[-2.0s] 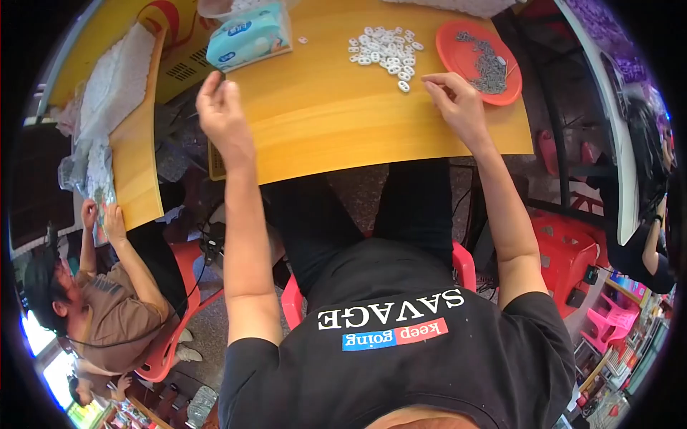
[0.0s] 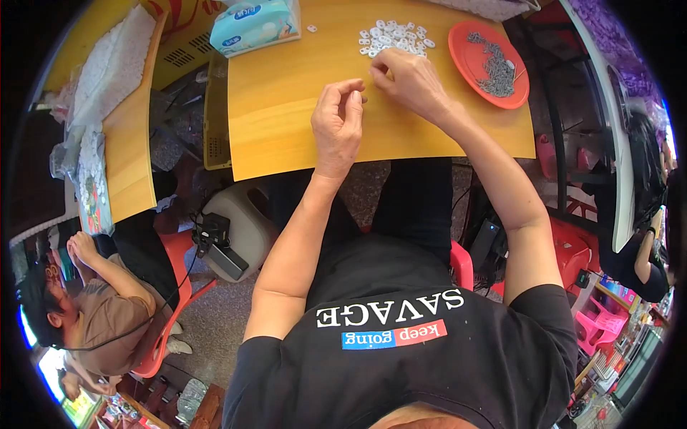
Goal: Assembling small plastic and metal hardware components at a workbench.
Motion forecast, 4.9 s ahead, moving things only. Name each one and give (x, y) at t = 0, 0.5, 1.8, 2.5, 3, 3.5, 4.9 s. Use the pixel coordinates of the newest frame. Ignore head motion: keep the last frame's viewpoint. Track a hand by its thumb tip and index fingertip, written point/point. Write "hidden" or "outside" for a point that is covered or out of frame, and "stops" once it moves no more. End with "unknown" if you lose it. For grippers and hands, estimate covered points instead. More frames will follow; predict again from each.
small white plastic insert: hidden (359, 84) (356, 91) (373, 104) (376, 106) (376, 108) hidden
left hand: (360, 95)/(363, 85) (361, 93)/(355, 87) (354, 97)/(356, 94) (372, 109)/(371, 104) stops
right hand: (375, 71)/(380, 65) (364, 80)/(358, 87) (370, 97)/(373, 90) (505, 75)/(506, 69) (485, 81)/(488, 75) (489, 88)/(491, 82) (478, 50)/(481, 48)

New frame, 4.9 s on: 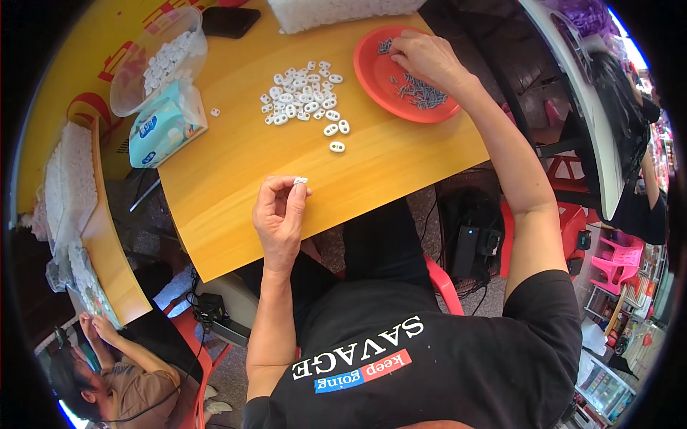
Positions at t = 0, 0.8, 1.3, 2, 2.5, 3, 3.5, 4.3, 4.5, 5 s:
small white plastic insert: hidden (292, 173) (294, 174) (293, 172) (290, 166) (291, 166) (284, 173) (274, 170) (277, 169) (280, 169)
white oval two-hole plastic shell: (337, 147) (337, 147) (337, 147) (337, 147) (337, 147) (337, 147) (337, 147) (337, 147) (335, 144) (315, 152)
small metal spring: hidden hidden (301, 171) (299, 169) (296, 162) (297, 161) (288, 169) (280, 166) (284, 165) (285, 163)
right hand: (397, 55)/(400, 51) (307, 160)/(302, 157) (304, 163)/(299, 165) (301, 167)/(303, 165) (299, 160)/(301, 159) (301, 160)/(304, 155) (293, 168)/(298, 167) (348, 123)/(349, 115) (339, 143)/(342, 133) (341, 149)/(342, 140)

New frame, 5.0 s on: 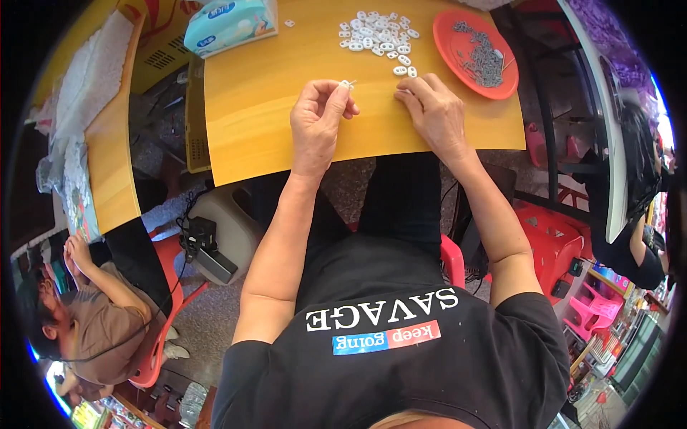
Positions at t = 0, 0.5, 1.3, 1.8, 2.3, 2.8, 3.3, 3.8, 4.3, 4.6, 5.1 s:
small white plastic insert: (346, 85) (346, 86) (345, 86) (344, 82) (354, 89) (355, 107) (312, 102) hidden hidden hidden hidden
white oval two-hole plastic shell: (385, 80) (366, 77) (353, 82) (346, 79) (361, 87) (352, 108) (300, 109) hidden hidden hidden hidden
left hand: (344, 88)/(345, 89) (346, 90)/(346, 91) (346, 88)/(345, 91) (344, 88)/(344, 92) (348, 91)/(354, 83) (361, 112)/(378, 98) (312, 103)/(319, 88) (190, 72)/(170, 71) (339, 88)/(334, 70) (340, 89)/(340, 73) (347, 86)/(348, 75)
right hand: (402, 92)/(405, 84) (379, 75)/(367, 69) (361, 83)/(357, 74) (353, 86)/(351, 78) (373, 83)/(364, 65) (371, 105)/(370, 55) (341, 105)/(337, 62) (407, 89)/(401, 82) (395, 58)/(397, 53) (378, 62)/(381, 57) (359, 74)/(352, 56)

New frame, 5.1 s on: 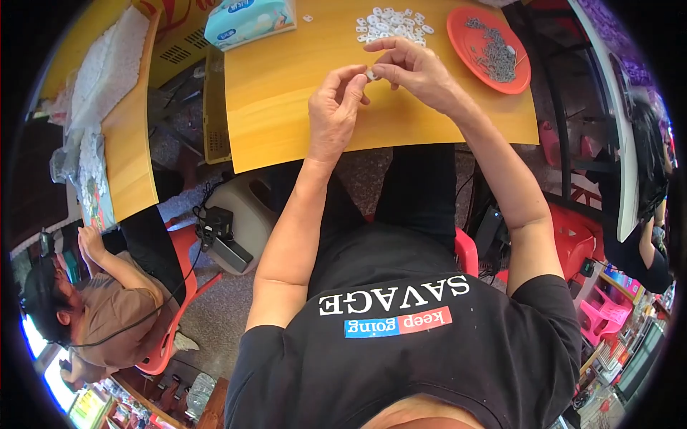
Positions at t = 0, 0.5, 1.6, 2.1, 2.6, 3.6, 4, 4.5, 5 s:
small white plastic insert: (370, 74) (365, 82) hidden hidden (380, 86) (386, 81) stops
right hand: (376, 67)/(368, 50) (374, 84)/(371, 68) (470, 57)/(469, 52) (463, 46)/(463, 43) (467, 32)/(466, 23) (400, 74)/(392, 78) stops

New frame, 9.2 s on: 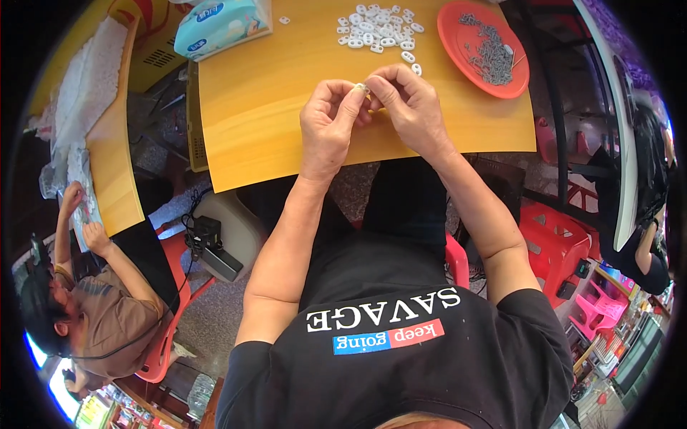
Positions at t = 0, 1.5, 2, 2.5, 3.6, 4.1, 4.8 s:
left hand: (360, 91)/(360, 92) (364, 91)/(363, 94) (363, 91)/(362, 93) (366, 90)/(363, 91) (371, 101)/(368, 102) (366, 92)/(366, 93) (364, 90)/(364, 91)
right hand: (373, 81)/(372, 84) (374, 81)/(372, 85) (369, 83)/(370, 86) (378, 80)/(374, 80) (378, 93)/(376, 97) (416, 66)/(414, 57) (405, 69)/(387, 63)

